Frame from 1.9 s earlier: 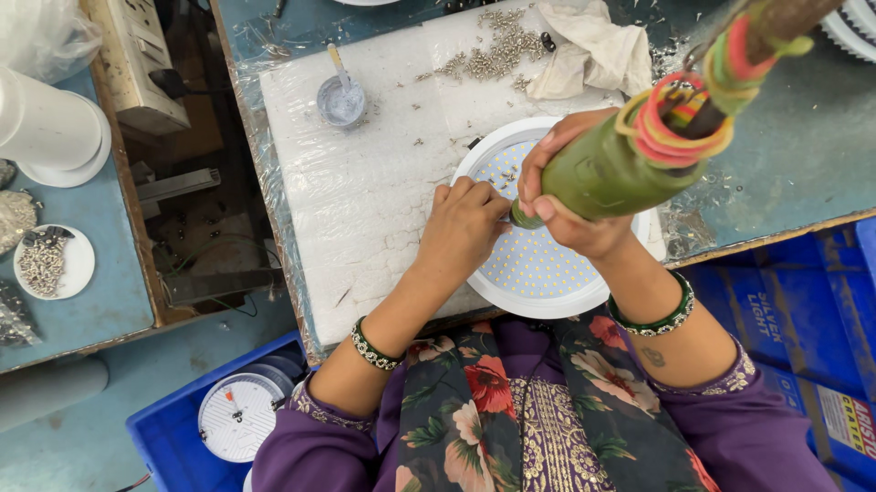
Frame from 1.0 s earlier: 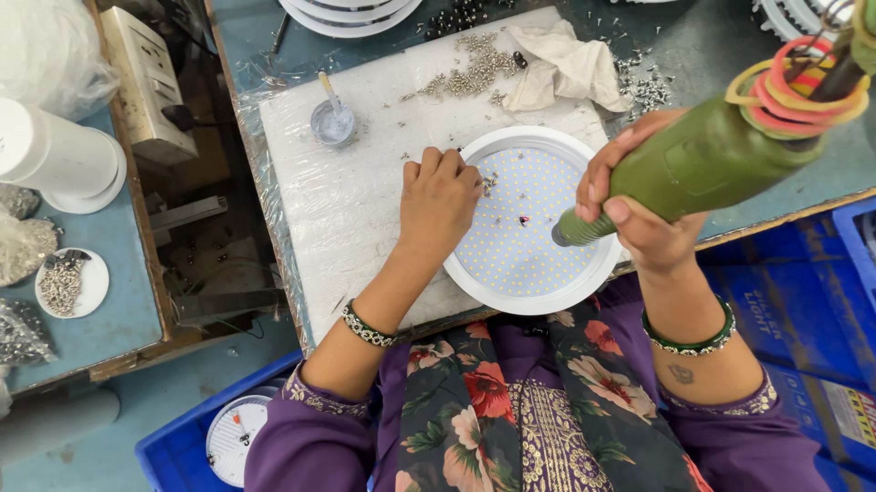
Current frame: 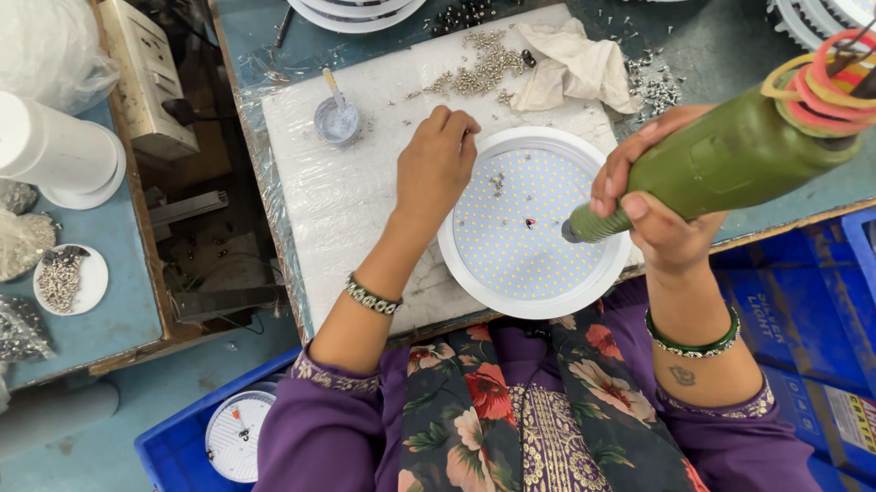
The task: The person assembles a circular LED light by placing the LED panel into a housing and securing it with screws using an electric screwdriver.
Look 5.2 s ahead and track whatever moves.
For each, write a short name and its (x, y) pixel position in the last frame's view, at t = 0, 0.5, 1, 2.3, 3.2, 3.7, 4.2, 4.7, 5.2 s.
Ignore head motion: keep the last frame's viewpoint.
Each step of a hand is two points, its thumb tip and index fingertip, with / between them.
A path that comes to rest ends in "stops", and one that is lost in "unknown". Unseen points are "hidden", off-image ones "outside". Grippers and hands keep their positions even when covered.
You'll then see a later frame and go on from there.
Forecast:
green electric screwdriver: (719, 161) (723, 161) (699, 147) (689, 143) (647, 150) (632, 161) (617, 154) (664, 112) (725, 147)
round white housing with LED panel: (535, 223) (535, 223) (505, 194) stops
left hand: (472, 140)/(474, 133) (502, 116)/(506, 109) (473, 141)/(477, 129) (520, 213)/(527, 208) (505, 214)/(512, 177) (505, 212)/(510, 178) (506, 212)/(505, 177) (453, 183)/(452, 162) (462, 164)/(463, 159)
right hand: (619, 196)/(653, 143) (621, 195)/(656, 137) (605, 186)/(643, 126) (650, 169)/(680, 92) (564, 179)/(604, 122) (543, 185)/(579, 131) (530, 177)/(562, 131) (588, 153)/(612, 88) (629, 181)/(658, 123)

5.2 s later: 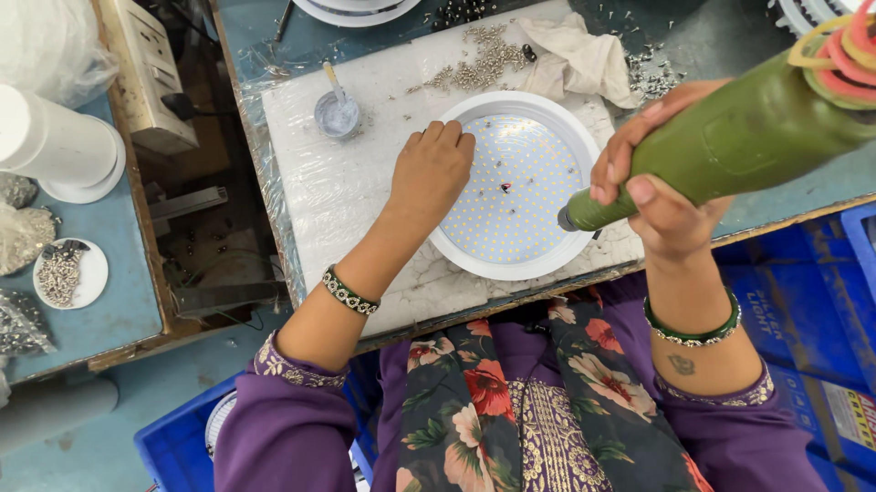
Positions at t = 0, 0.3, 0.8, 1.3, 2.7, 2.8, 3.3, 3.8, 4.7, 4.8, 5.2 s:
green electric screwdriver: (725, 142) (724, 129) (712, 138) (692, 157) (615, 238) (610, 236) (599, 236) (616, 199) (675, 191) (680, 191) (682, 192)
left hand: (462, 158)/(463, 153) (521, 221)/(519, 217) (527, 222)/(524, 220) (521, 231)/(517, 224) (514, 260)/(515, 240) (510, 281)/(511, 241) (493, 271)/(507, 243) (489, 274)/(500, 246) (492, 271)/(506, 252) (494, 277)/(509, 250) (498, 278)/(517, 250)
right hand: (629, 175)/(659, 117) (637, 170)/(666, 109) (649, 166)/(682, 98) (612, 188)/(649, 123) (545, 255)/(563, 201) (540, 254)/(556, 203) (527, 246)/(541, 199) (539, 229)/(555, 174) (592, 217)/(619, 155) (595, 219)/(621, 155) (597, 222)/(626, 156)

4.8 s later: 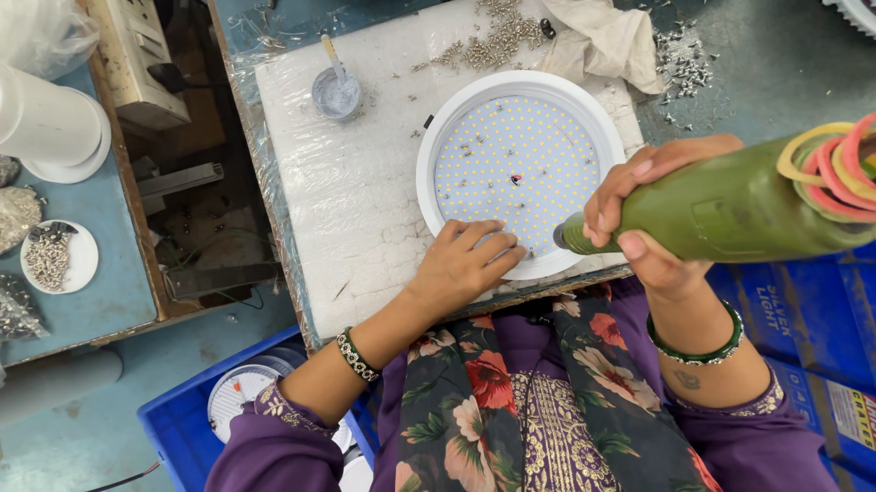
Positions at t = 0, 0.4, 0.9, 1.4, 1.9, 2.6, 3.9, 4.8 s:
green electric screwdriver: (723, 208) (725, 209) (751, 201) (784, 218) (798, 241) (821, 238) (851, 253) (830, 233)
round white housing with LED panel: (520, 175) (523, 174) (523, 176) (511, 201) (511, 196) (511, 196) (511, 196) (519, 206)
left hand: (504, 277)/(522, 250) (509, 278)/(530, 250) (467, 265)/(475, 236) (483, 298)/(488, 291) (531, 267)/(532, 257) (549, 257)/(542, 248) (546, 251)/(541, 246) (455, 163)/(433, 158)
right hand: (623, 233)/(654, 161) (625, 238)/(660, 163) (658, 228)/(694, 156) (696, 240)/(746, 175) (716, 268)/(760, 193) (720, 264)/(760, 188) (735, 270)/(790, 198) (751, 258)/(801, 187)

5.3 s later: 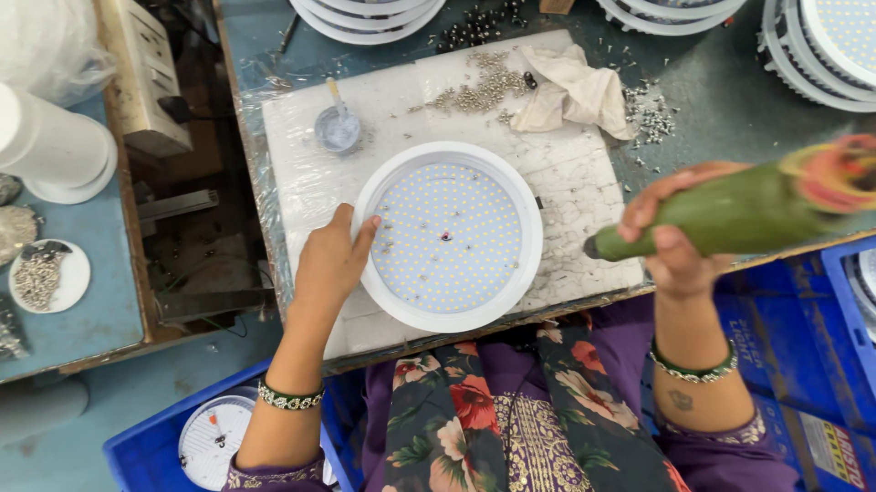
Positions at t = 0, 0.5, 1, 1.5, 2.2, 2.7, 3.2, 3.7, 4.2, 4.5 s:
green electric screwdriver: (719, 215) (757, 225) (741, 232) (702, 215) (677, 219) (673, 226) (662, 236) (650, 238) (645, 234) (644, 233)
small silver screw: (515, 265) (515, 265) hidden hidden (499, 249) (501, 252) (499, 254) hidden hidden hidden
left hand: (377, 219)/(356, 227) (391, 220)/(374, 201) (515, 261)/(516, 256) (499, 250)/(495, 244) (502, 249)/(505, 229) (506, 252)/(508, 227) stops
right hand: (660, 229)/(704, 183) (698, 232)/(743, 179) (685, 249)/(717, 193) (752, 280)/(679, 163) (820, 275)/(667, 187) (813, 278)/(665, 193) (750, 293)/(654, 203) (687, 283)/(631, 210) (681, 275)/(618, 212) (684, 272)/(620, 210)

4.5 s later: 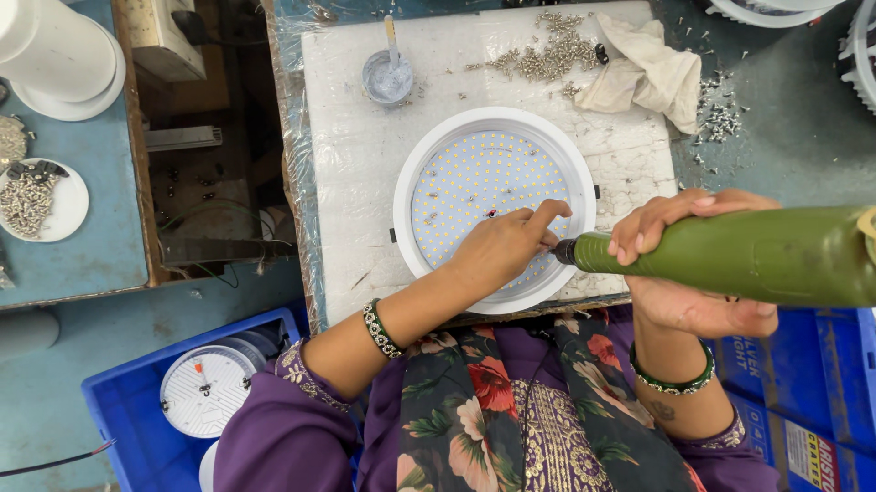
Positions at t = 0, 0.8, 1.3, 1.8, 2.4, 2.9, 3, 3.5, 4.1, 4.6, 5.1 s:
green electric screwdriver: (732, 256) (720, 262) (720, 261) (712, 277) (693, 283) (692, 271) (690, 270) (685, 264) (689, 267) (703, 276) (686, 268)
left hand: (545, 247)/(561, 212) (547, 244)/(558, 211) (549, 244)/(558, 214) (547, 246)/(558, 216) (540, 238)/(557, 211) (532, 235)/(557, 205) (533, 233)/(557, 204) (532, 234)/(557, 201) (537, 230)/(555, 203) stops
right hand: (777, 308)/(704, 224) (757, 313)/(693, 227) (757, 314)/(696, 224) (752, 337)/(703, 238) (746, 336)/(718, 238) (787, 341)/(737, 227) (791, 346)/(739, 222) (792, 330)/(733, 217) (792, 337)/(736, 221) (812, 340)/(749, 241) (756, 314)/(715, 244)

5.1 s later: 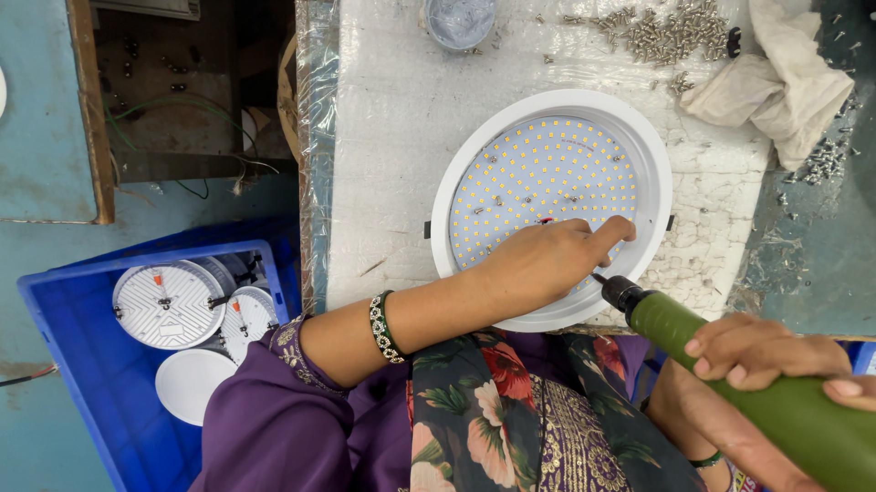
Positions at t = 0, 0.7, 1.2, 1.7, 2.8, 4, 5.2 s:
green electric screwdriver: (760, 385) (764, 397) (762, 394) (766, 390) (757, 367) outside outside
round white housing with LED panel: (550, 210) (550, 210) (550, 210) (550, 210) (550, 210) (554, 277) (619, 293)
left hand: (591, 260)/(624, 234) (598, 262)/(629, 235) (598, 261)/(627, 233) (603, 260)/(629, 231) (600, 250)/(629, 221) (550, 207)/(538, 183) (665, 198)/(649, 172)
right hand: (832, 486)/(806, 371) (818, 449)/(783, 377) outside/(802, 389) outside/(820, 385) (796, 398)/(783, 363) outside outside

